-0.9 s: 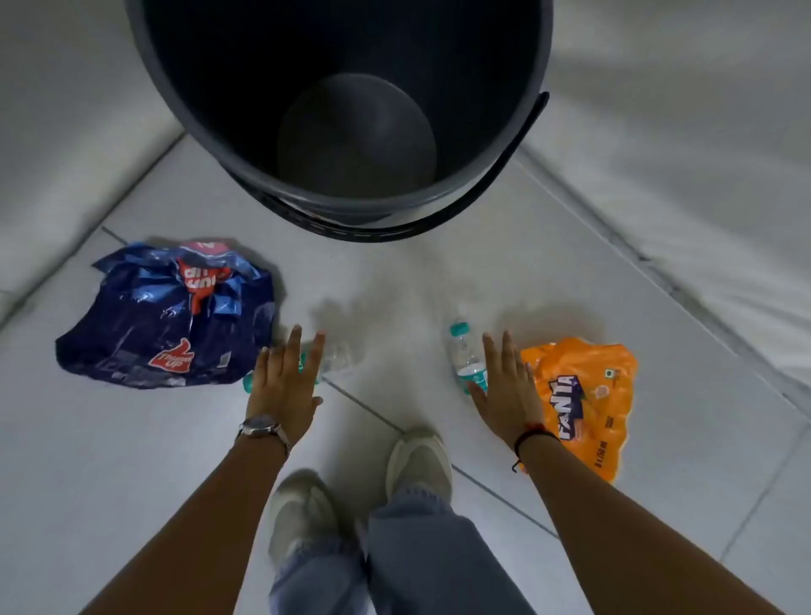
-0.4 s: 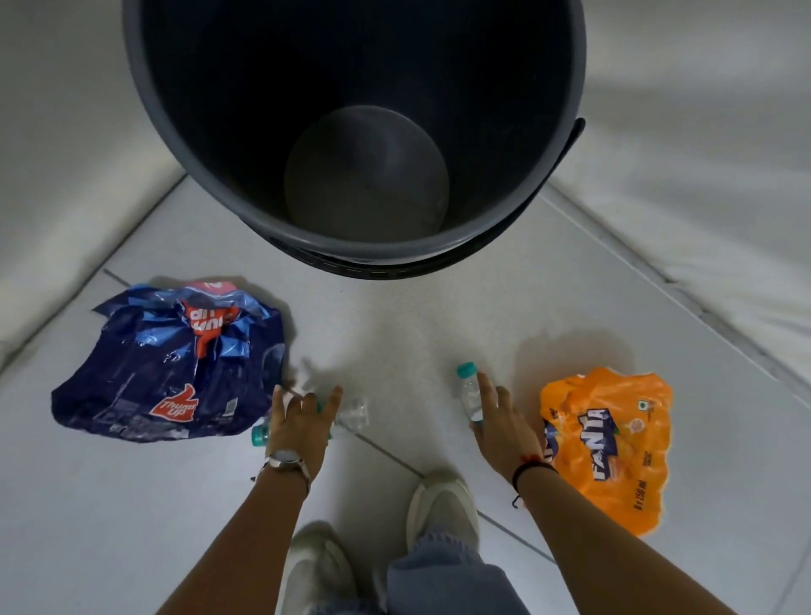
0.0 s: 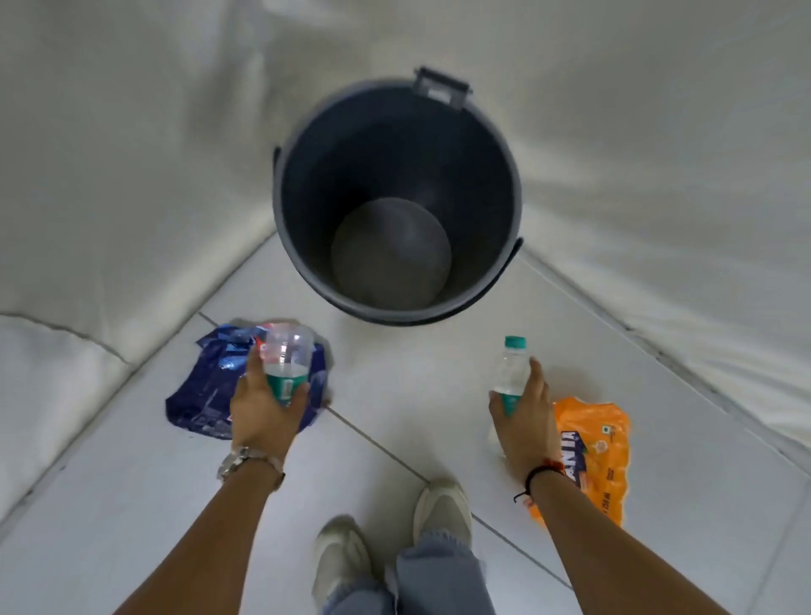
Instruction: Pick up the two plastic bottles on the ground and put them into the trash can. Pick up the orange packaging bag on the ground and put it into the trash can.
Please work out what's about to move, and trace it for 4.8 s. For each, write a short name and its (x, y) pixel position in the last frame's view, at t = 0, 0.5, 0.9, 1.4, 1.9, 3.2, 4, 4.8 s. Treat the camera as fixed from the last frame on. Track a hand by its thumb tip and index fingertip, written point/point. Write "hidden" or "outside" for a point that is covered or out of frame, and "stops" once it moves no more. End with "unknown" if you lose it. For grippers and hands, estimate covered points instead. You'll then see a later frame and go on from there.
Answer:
clear plastic bottle with teal cap: (286, 368) (328, 184) (353, 234) (377, 226) stops
clear plastic bottle with teal cap: (509, 387) (463, 197) (429, 228) (409, 269) stops
orange Fanta packaging bag: (585, 457) (585, 457) (585, 457) (585, 457) (585, 457) (572, 438) (191, 407) (232, 390)
dark blue Thums Up packaging bag: (228, 380) (228, 380) (228, 380) (228, 380) (228, 380) (228, 380) (228, 380) (283, 340)
left hand: (304, 379)/(261, 343) (342, 124)/(269, 49) (355, 189)/(314, 132) (385, 208)/(366, 135) (607, 419)/(627, 364) (496, 414)/(486, 377) (145, 407)/(115, 386) (224, 375)/(186, 343)
right hand: (495, 393)/(533, 358) (448, 162)/(504, 102) (413, 208)/(446, 159) (463, 205)/(491, 150) (673, 484)/(706, 469) (597, 464)/(645, 437) (262, 397)/(292, 336) (266, 384)/(311, 353)

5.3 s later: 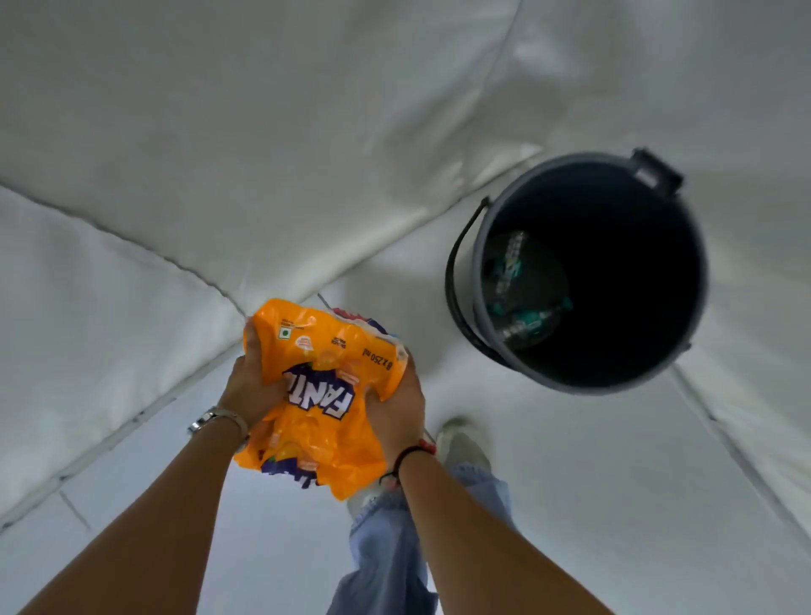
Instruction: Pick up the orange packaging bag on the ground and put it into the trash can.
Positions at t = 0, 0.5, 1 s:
orange Fanta packaging bag: (322, 394) (547, 218) (609, 263)
left hand: (290, 371)/(247, 309) (487, 168)/(414, 44) (575, 272)/(588, 195)
right hand: (366, 384)/(399, 342) (628, 203)/(722, 142) (601, 298)/(645, 228)

